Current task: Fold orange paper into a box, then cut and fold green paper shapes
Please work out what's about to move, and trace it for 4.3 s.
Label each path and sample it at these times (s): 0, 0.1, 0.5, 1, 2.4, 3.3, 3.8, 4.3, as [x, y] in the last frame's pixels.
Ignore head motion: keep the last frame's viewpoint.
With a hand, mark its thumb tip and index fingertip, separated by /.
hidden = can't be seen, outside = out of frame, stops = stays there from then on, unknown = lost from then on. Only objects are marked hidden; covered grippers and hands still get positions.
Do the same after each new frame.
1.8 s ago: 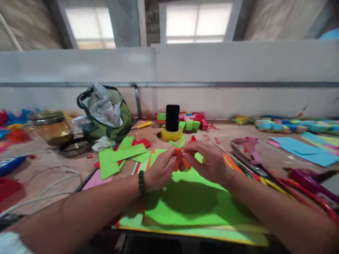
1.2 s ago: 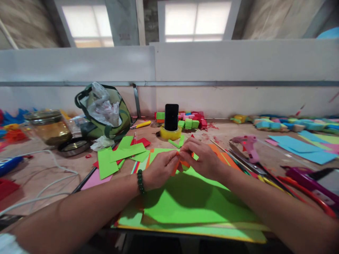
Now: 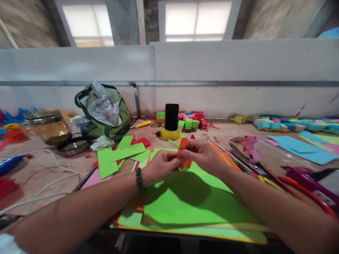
orange paper strip: [182, 148] [182, 148] [181, 150] [179, 157] [180, 155] [177, 158] [179, 153] [175, 147]
left hand: [184, 160]/[185, 165] [183, 159]/[184, 164] [179, 160]/[179, 167] [179, 154]/[180, 164] [182, 155]/[180, 164] [181, 154]/[179, 165] [186, 156]/[186, 163] [181, 149]/[184, 155]
right hand: [178, 152]/[182, 156] [178, 152]/[181, 155] [178, 154]/[179, 157] [185, 160]/[177, 159] [182, 156]/[181, 158] [184, 156]/[180, 154] [182, 151]/[184, 154] [179, 150]/[178, 153]

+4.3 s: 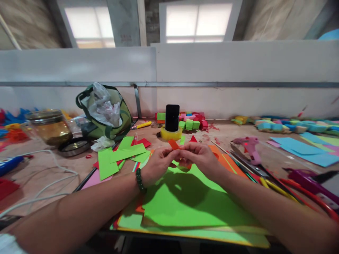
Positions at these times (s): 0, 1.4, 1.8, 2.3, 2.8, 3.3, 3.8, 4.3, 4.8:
orange paper strip: [175, 147] [180, 157] [180, 160] [178, 156] [180, 154] [184, 154] [182, 150] [180, 152] [181, 158]
left hand: [182, 150]/[184, 156] [179, 156]/[177, 171] [182, 153]/[179, 168] [178, 158]/[180, 165] [183, 155]/[183, 164] [185, 158]/[187, 147] [182, 151]/[180, 151] [186, 154]/[178, 156] [182, 158]/[187, 157]
right hand: [179, 151]/[179, 154] [185, 157]/[178, 158] [185, 161]/[181, 161] [185, 156]/[178, 154] [182, 149]/[184, 156] [183, 153]/[184, 158] [185, 146]/[185, 154] [182, 150]/[184, 155] [185, 157]/[185, 161]

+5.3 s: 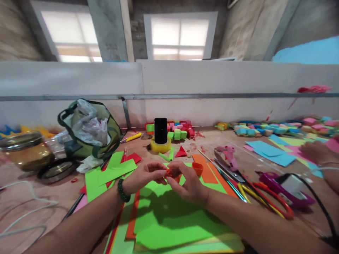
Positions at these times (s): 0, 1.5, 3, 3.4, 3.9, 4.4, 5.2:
orange paper strip: [167, 173] [170, 176] [185, 184] [185, 190] [173, 181] [163, 174] [163, 174]
narrow green paper strip: [164, 157] [164, 157] [164, 157] [164, 157] [164, 157] [165, 156] [195, 176]
left hand: [168, 173]/[167, 174] [162, 169]/[162, 169] [189, 189]/[192, 200] [188, 199]/[191, 208] [171, 183]/[176, 183] [169, 157]/[169, 154] [202, 176]/[194, 175]
right hand: [167, 179]/[167, 170] [211, 206]/[207, 201] [195, 200]/[190, 200] [190, 199]/[187, 187] [200, 203]/[192, 188] [207, 206]/[200, 201] [206, 185]/[196, 182]

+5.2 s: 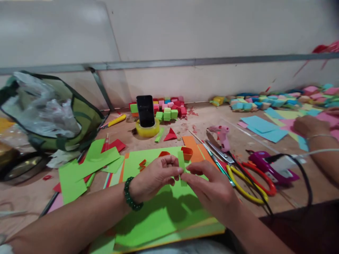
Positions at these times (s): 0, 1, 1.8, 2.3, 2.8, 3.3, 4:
narrow green paper strip: [181, 167] [184, 168] [183, 169] [185, 167] [183, 166] [185, 164] [187, 171]
left hand: [188, 170]/[179, 166] [186, 175]/[182, 184] [185, 173]/[182, 170] [187, 175]/[184, 171] [186, 172]/[180, 169] [188, 171]/[184, 174] [190, 181]/[187, 188]
right hand: [192, 177]/[180, 176] [184, 173]/[190, 180] [183, 177]/[188, 181] [185, 174]/[191, 181] [184, 176]/[189, 185] [184, 175]/[190, 184] [187, 173]/[192, 179]

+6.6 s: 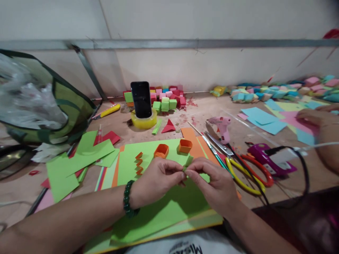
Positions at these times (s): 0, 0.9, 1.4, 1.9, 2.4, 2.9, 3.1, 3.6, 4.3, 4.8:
narrow green paper strip: [187, 164] [188, 171] [188, 164] [185, 171] [185, 171] [186, 171] [188, 171] [191, 171] [188, 172] [187, 170]
left hand: [190, 177]/[188, 182] [190, 178]/[184, 183] [188, 174]/[187, 185] [184, 174]/[185, 185] [184, 175]/[182, 186] [181, 174]/[184, 179] [187, 175]/[186, 176] [194, 179]/[191, 175] [192, 174]/[189, 182] [190, 175]/[189, 179]
right hand: [188, 171]/[190, 177] [190, 170]/[200, 162] [186, 170]/[191, 173] [192, 176]/[183, 170] [191, 174]/[185, 168] [191, 170]/[193, 174] [192, 170]/[194, 175] [192, 174]/[199, 182] [191, 176]/[194, 169] [192, 174]/[188, 170]

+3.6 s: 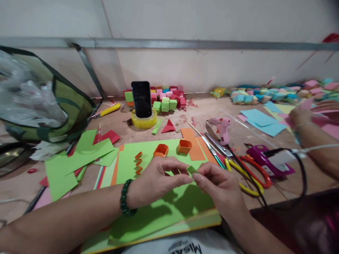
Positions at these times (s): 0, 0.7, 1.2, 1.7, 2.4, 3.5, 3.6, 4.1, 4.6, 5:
narrow green paper strip: [191, 171] [188, 172] [187, 170] [187, 171] [187, 173] [187, 173] [189, 175] [190, 177] [192, 180] [190, 180]
left hand: [194, 179]/[191, 175] [192, 175]/[188, 182] [190, 175]/[189, 179] [190, 173]/[189, 182] [191, 176]/[192, 185] [189, 176]/[187, 186] [188, 177]/[189, 187] [190, 180]/[194, 189] [192, 178]/[192, 191] [193, 180]/[188, 194]
right hand: [192, 174]/[198, 182] [191, 177]/[194, 170] [192, 174]/[188, 170] [194, 174]/[190, 170] [198, 179]/[190, 175] [198, 179]/[188, 179] [196, 181]/[192, 182] [193, 176]/[197, 181] [194, 178]/[197, 184] [194, 180]/[192, 173]

